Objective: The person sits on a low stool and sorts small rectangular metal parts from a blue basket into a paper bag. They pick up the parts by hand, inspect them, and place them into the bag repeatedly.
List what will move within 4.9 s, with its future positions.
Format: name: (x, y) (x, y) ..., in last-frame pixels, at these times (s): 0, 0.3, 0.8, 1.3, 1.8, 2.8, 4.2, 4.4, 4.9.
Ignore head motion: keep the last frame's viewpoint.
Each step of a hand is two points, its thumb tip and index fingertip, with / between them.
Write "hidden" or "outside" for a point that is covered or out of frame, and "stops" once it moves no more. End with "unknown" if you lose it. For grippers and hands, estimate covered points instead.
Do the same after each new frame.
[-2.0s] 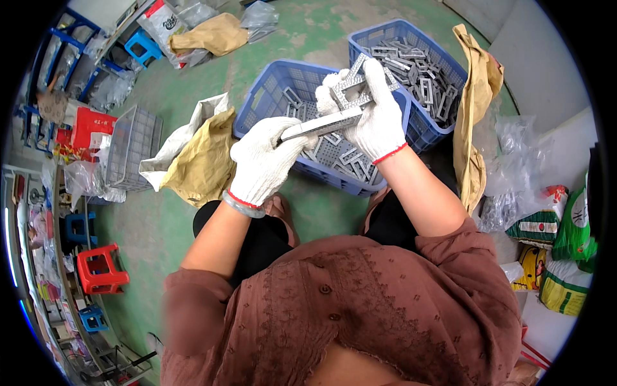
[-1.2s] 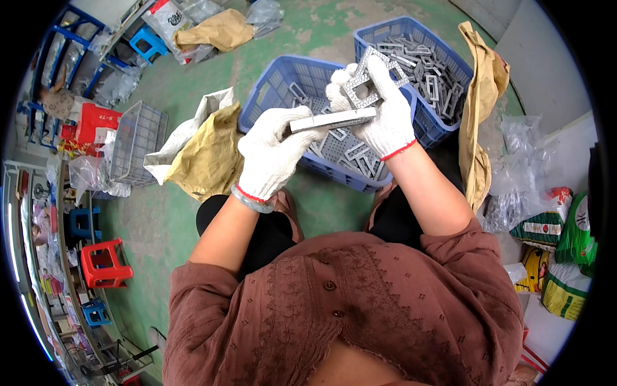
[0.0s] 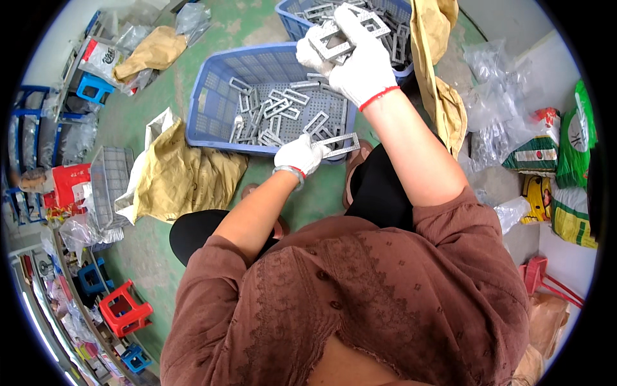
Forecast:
rectangular metal frame part: (347, 37) (321, 43) (274, 76) (272, 96) (275, 98) (275, 110) (265, 114) (274, 115) (243, 152)
rectangular metal frame part: hidden hidden (282, 43) (286, 50) (287, 54) (285, 58) (284, 56) (271, 68) (254, 103)
left hand: (326, 148)/(308, 147) (300, 117)/(290, 117) (289, 97)/(274, 82) (247, 110)/(241, 95) (249, 115)/(241, 98) (264, 125)/(255, 105) (256, 124)/(235, 100) (235, 116)/(233, 96) (217, 108)/(230, 108)
right hand: (343, 15)/(332, 23) (324, 21)/(305, 36) (308, 36)/(273, 44) (330, 22)/(274, 44) (322, 25)/(275, 49) (287, 41)/(273, 54) (278, 61)/(267, 56) (263, 81)/(254, 72) (254, 126)/(248, 99)

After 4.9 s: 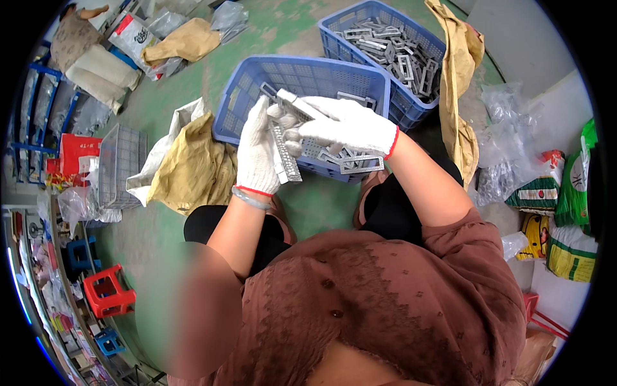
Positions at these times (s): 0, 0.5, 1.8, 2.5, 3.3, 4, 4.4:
rectangular metal frame part: (362, 164) (362, 164) (362, 164) (362, 164) (464, 95) hidden hidden
rectangular metal frame part: (283, 152) (282, 156) (278, 155) (161, 140) hidden hidden hidden
rectangular metal frame part: (304, 108) (298, 128) (285, 128) (163, 133) hidden hidden hidden
left hand: (266, 105)/(278, 108) (256, 104)/(282, 104) (246, 109)/(272, 96) (138, 111)/(144, 112) (156, 151)/(161, 145) (146, 129)/(157, 116) (206, 124)/(197, 110)
right hand: (303, 129)/(295, 104) (301, 108)/(290, 101) (302, 158)/(281, 101) (338, 115)/(336, 82) (445, 110)/(441, 83) (450, 199)/(453, 194) (447, 195)/(452, 186)

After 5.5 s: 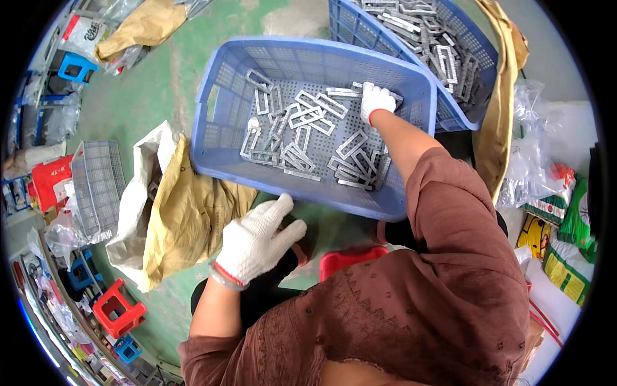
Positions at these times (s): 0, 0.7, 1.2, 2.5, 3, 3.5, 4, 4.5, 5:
rectangular metal frame part: hidden hidden hidden hidden hidden hidden (323, 108) (335, 128) (363, 215)
left hand: (299, 227)/(287, 215) (297, 228)/(288, 200) (300, 228)/(293, 198) (302, 227)/(293, 200) (299, 226)/(289, 199) (297, 225)/(285, 201) (291, 226)/(280, 209) (285, 218)/(247, 161) (380, 220)/(354, 176)
right hand: (366, 98)/(370, 90) (370, 102)/(372, 100) (373, 106)/(373, 105) (366, 136)/(360, 104) (368, 141)/(364, 122) (367, 139)/(358, 133) (335, 124)/(332, 117) (330, 144)/(295, 135) (368, 238)/(320, 242)

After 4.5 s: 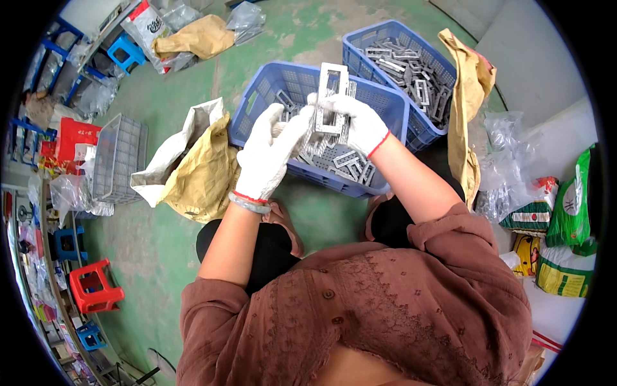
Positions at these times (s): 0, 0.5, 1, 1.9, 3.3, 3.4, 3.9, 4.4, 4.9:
rectangular metal frame part: (332, 97) (342, 125) (347, 108) (332, 115) hidden hidden hidden hidden hidden
rectangular metal frame part: hidden (342, 166) (365, 129) (366, 123) (355, 127) (348, 131) (336, 164) (315, 130) (317, 139)
rectangular metal frame part: hidden (336, 198) (350, 168) (348, 158) (347, 167) (338, 172) (342, 194) (345, 174) (344, 173)
rectangular metal frame part: hidden (364, 170) (380, 153) (377, 144) (370, 151) (364, 155) (360, 169) (366, 161) (366, 162)
left hand: (301, 125)/(281, 113) (349, 116)/(339, 113) (320, 92)/(325, 87) (314, 131)/(301, 101) (156, 140)/(149, 127) (168, 142)/(158, 130) (340, 131)/(329, 128) (295, 128)/(297, 120) (296, 143)/(297, 126)
right hand: (329, 104)/(311, 101) (345, 135)/(318, 144) (382, 100)/(341, 104) (374, 110)/(353, 106) (367, 104)/(340, 123) (364, 103)/(333, 125) (353, 112)/(311, 146) (357, 107)/(315, 132) (350, 113)/(320, 139)

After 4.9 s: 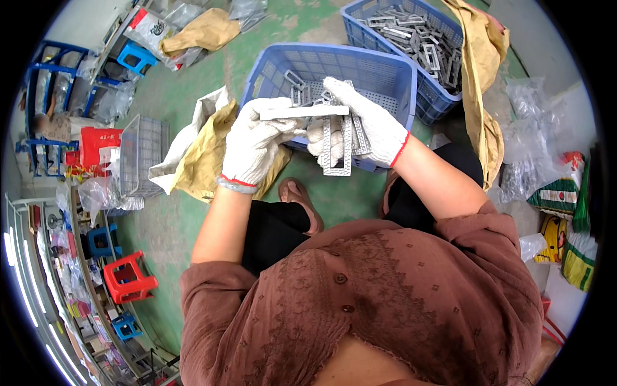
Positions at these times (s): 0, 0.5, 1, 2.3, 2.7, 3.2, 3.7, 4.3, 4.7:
rectangular metal frame part: (304, 113) (198, 112) (162, 131) hidden hidden hidden hidden hidden hidden
rectangular metal frame part: (336, 145) (336, 137) (335, 139) (323, 117) (320, 118) (321, 136) (319, 133) (172, 124) hidden
rectangular metal frame part: (359, 131) (357, 127) (353, 127) (353, 123) (356, 119) (357, 104) (356, 107) (352, 112) (332, 129)
left hand: (281, 119)/(283, 103) (184, 128)/(182, 112) (146, 156)/(144, 143) (321, 150)/(317, 141) (301, 149)/(306, 135) (294, 154)/(291, 128) (293, 152)/(288, 128) (169, 138)/(163, 129) (250, 125)/(239, 113)
right hand: (334, 82)/(308, 113) (340, 76)/(321, 110) (337, 81)/(315, 113) (352, 66)/(319, 90) (353, 66)/(328, 86) (345, 68)/(349, 91) (345, 69)/(328, 92) (343, 74)/(338, 99) (338, 67)/(310, 121)

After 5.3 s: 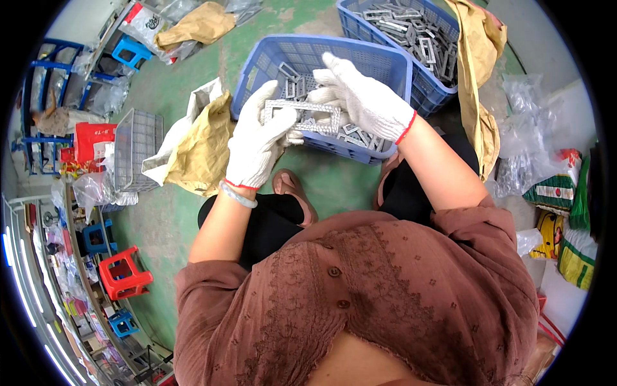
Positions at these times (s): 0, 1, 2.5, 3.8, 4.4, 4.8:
rectangular metal frame part: (302, 117) (289, 111) hidden hidden hidden hidden
left hand: (287, 113)/(278, 88) (274, 125)/(254, 89) (209, 119)/(198, 107) (289, 134)/(285, 129) stops
right hand: (329, 60)/(309, 79) (322, 108)/(306, 93) (346, 80)/(350, 69) (342, 116)/(337, 89) (343, 116)/(345, 85) (350, 105)/(348, 84)

